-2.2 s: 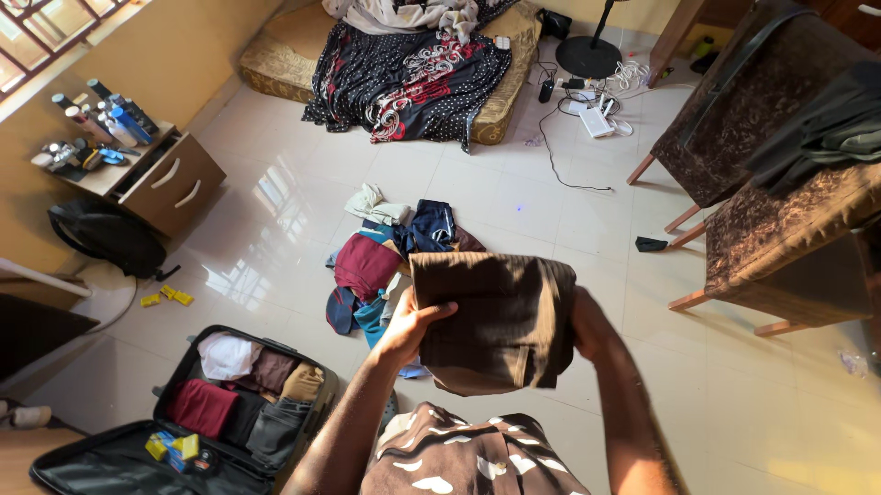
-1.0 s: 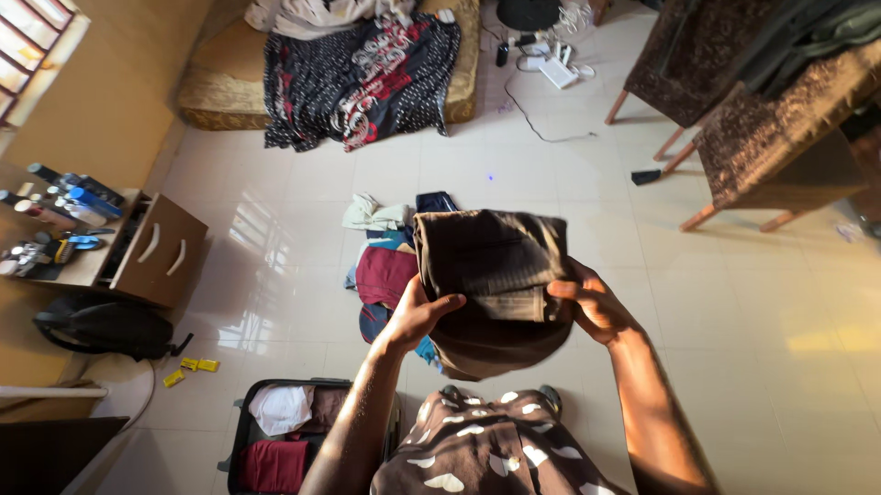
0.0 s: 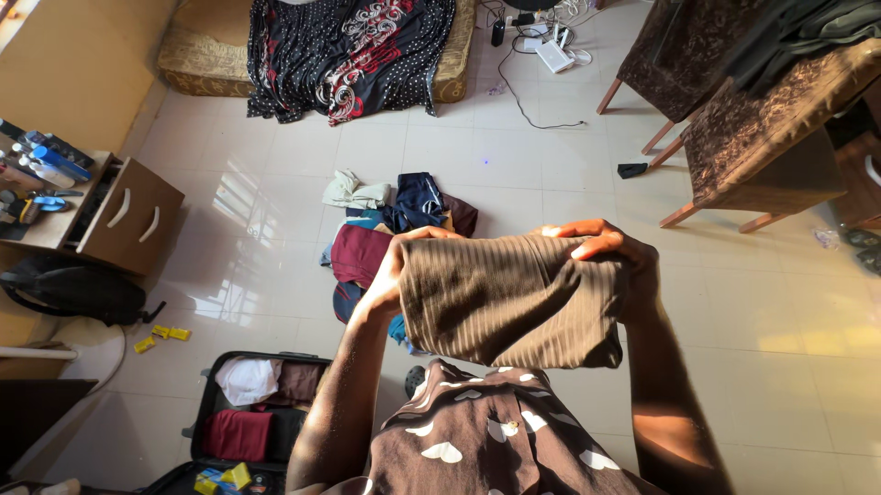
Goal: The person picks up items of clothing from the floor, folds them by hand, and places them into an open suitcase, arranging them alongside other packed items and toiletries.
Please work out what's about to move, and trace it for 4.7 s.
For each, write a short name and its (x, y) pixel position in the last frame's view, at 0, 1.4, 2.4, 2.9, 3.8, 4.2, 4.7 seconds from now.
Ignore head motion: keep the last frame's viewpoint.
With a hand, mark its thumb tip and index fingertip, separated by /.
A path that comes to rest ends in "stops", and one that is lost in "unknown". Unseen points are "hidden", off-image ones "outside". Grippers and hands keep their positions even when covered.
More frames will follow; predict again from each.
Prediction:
dark brown ribbed trousers: (512, 300) (516, 264) (413, 263) (433, 282) (480, 298) (512, 274) (504, 246)
left hand: (446, 271)/(457, 248) (470, 272)/(458, 248) (362, 254)/(367, 236) (386, 303)/(390, 267) (411, 250)/(419, 229) (413, 242)/(447, 240) (468, 233)/(468, 223)
right hand: (576, 283)/(577, 256) (602, 211)/(559, 219) (466, 298)/(456, 275) (488, 284)/(488, 269) (538, 286)/(533, 268) (572, 250)/(578, 249) (564, 253)/(558, 208)

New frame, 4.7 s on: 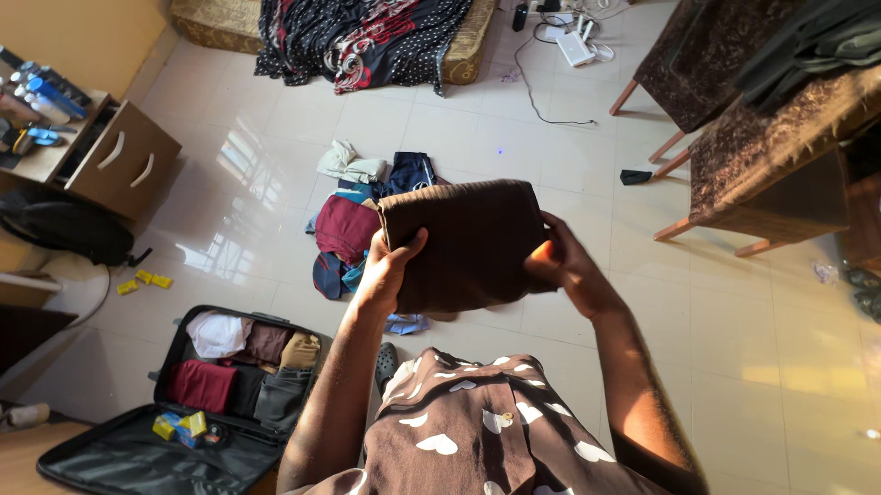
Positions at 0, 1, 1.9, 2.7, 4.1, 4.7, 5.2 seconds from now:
dark brown ribbed trousers: (465, 247) (406, 225) (383, 221) (403, 273) (417, 280) (259, 330) (126, 402)
left hand: (425, 231)/(430, 219) (351, 198)/(360, 186) (333, 235)/(343, 203) (368, 243)/(380, 233) (363, 274)/(362, 268) (198, 369)/(191, 345) (62, 448)/(78, 434)
right hand: (527, 263)/(532, 215) (462, 266)/(464, 217) (418, 260)/(445, 199) (490, 251)/(464, 210) (473, 247)/(451, 251) (304, 294)/(295, 292) (152, 365)/(158, 367)

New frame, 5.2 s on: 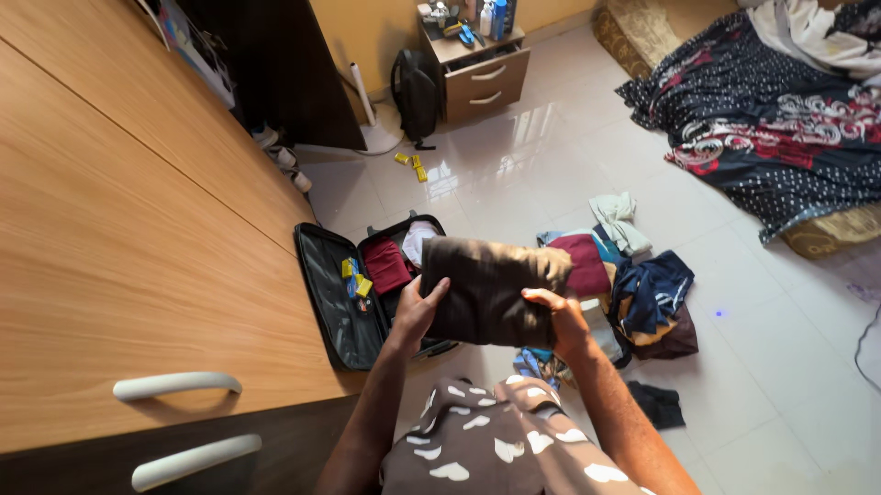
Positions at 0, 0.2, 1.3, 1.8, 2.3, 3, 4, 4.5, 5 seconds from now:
dark brown ribbed trousers: (493, 293) (486, 285) (484, 260) (455, 283) (437, 278) (454, 285) (442, 295) (442, 289) (439, 287)
left hand: (447, 281)/(450, 276) (433, 275)/(436, 270) (440, 293)/(409, 290) (412, 299)/(408, 294) (363, 300)/(370, 284) (402, 279)/(409, 283) (425, 302)/(400, 293) (428, 304)/(401, 277) (427, 304)/(400, 280)
right hand: (532, 292)/(525, 292) (514, 278)/(514, 267) (513, 247)/(509, 233) (464, 258)/(461, 243) (426, 249)/(425, 233) (440, 228)/(424, 227) (415, 268)/(407, 258) (403, 277)/(394, 262) (401, 278)/(392, 262)

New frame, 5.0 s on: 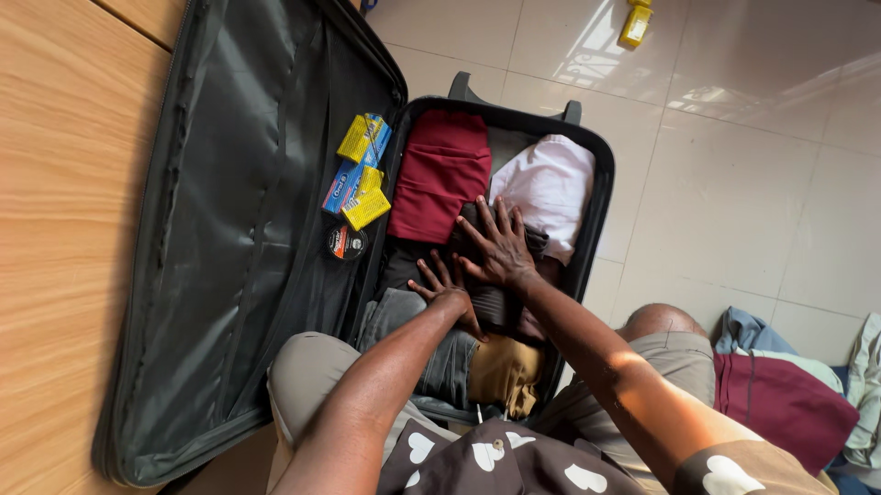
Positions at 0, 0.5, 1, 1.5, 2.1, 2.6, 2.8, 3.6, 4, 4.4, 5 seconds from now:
dark brown ribbed trousers: (496, 272) (497, 264) (494, 268) (484, 251) (487, 248) (494, 262) stops
left hand: (484, 339)/(453, 253) (488, 332)/(454, 248) (487, 302)/(444, 233) (498, 297)/(455, 218) (511, 284)/(461, 207) (628, 399)/(577, 315) outside/(828, 422) unknown
right hand: (461, 261)/(460, 216) (462, 255)/(460, 212) (463, 239)/(463, 201) (480, 219)/(504, 179) (480, 212)/(505, 168) (620, 339)/(620, 266) outside unknown

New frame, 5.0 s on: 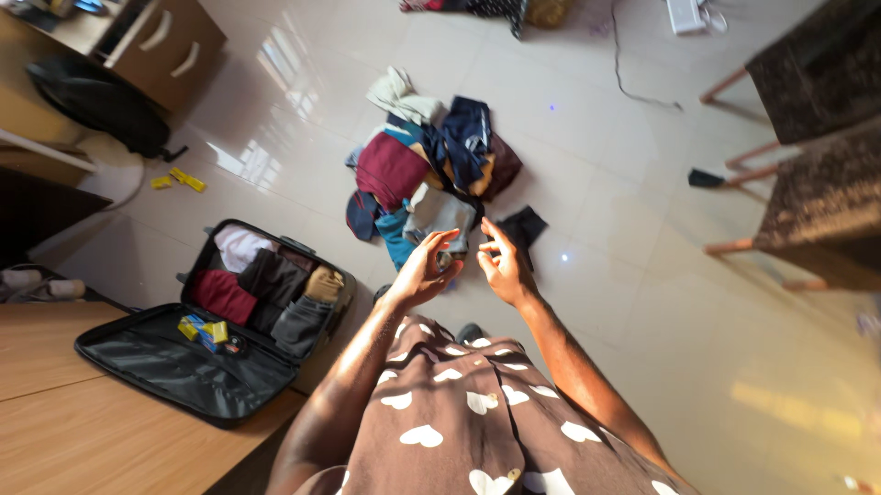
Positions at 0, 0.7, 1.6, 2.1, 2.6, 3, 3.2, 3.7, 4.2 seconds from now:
light grey denim shorts: (440, 216) (440, 216) (440, 216) (438, 212) (422, 183) (413, 152) (408, 175) (461, 173) (543, 260)
left hand: (462, 266)/(459, 228) (366, 172)/(364, 142) (389, 141)/(396, 150) (408, 162)/(399, 161) (385, 178)/(385, 181) (370, 148)/(384, 163) (381, 151)/(397, 164) (433, 193)/(436, 144) (486, 249)/(499, 204)
right hand: (481, 255)/(485, 218) (388, 168)/(397, 137) (424, 163)/(427, 154) (412, 186)/(414, 183) (407, 168)/(406, 164) (399, 148)/(393, 139) (383, 182)/(382, 168) (443, 183)/(457, 173) (569, 231)/(569, 221)

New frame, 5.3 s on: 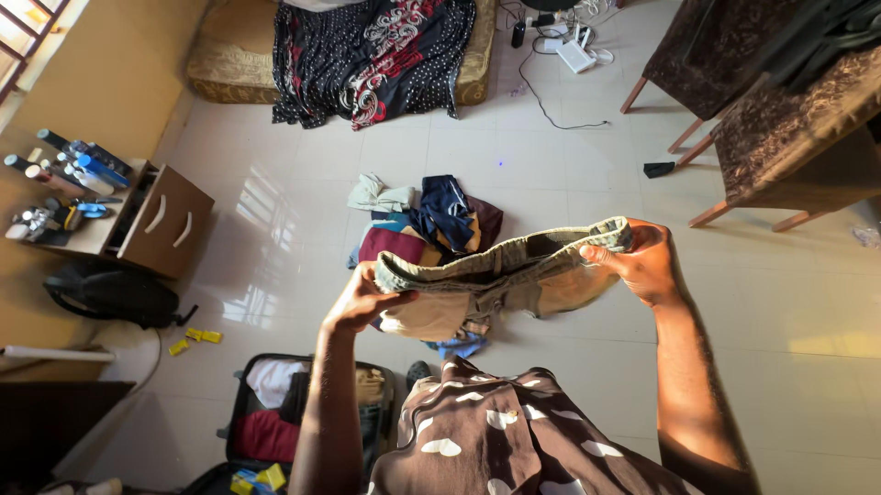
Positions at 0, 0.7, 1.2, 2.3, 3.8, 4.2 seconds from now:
light grey denim shorts: (493, 282) (429, 255) (425, 261) (517, 266) (401, 302) (408, 297)
left hand: (415, 297)/(410, 288) (386, 253)/(397, 249) (408, 262)/(415, 244) (482, 274)/(486, 266) (366, 267)/(381, 246) (346, 270)/(365, 246)
right hand: (589, 251)/(593, 242) (475, 239)/(483, 238) (443, 285)/(434, 264) (586, 238)/(564, 233) (475, 287)/(449, 264) (456, 273)/(451, 256)

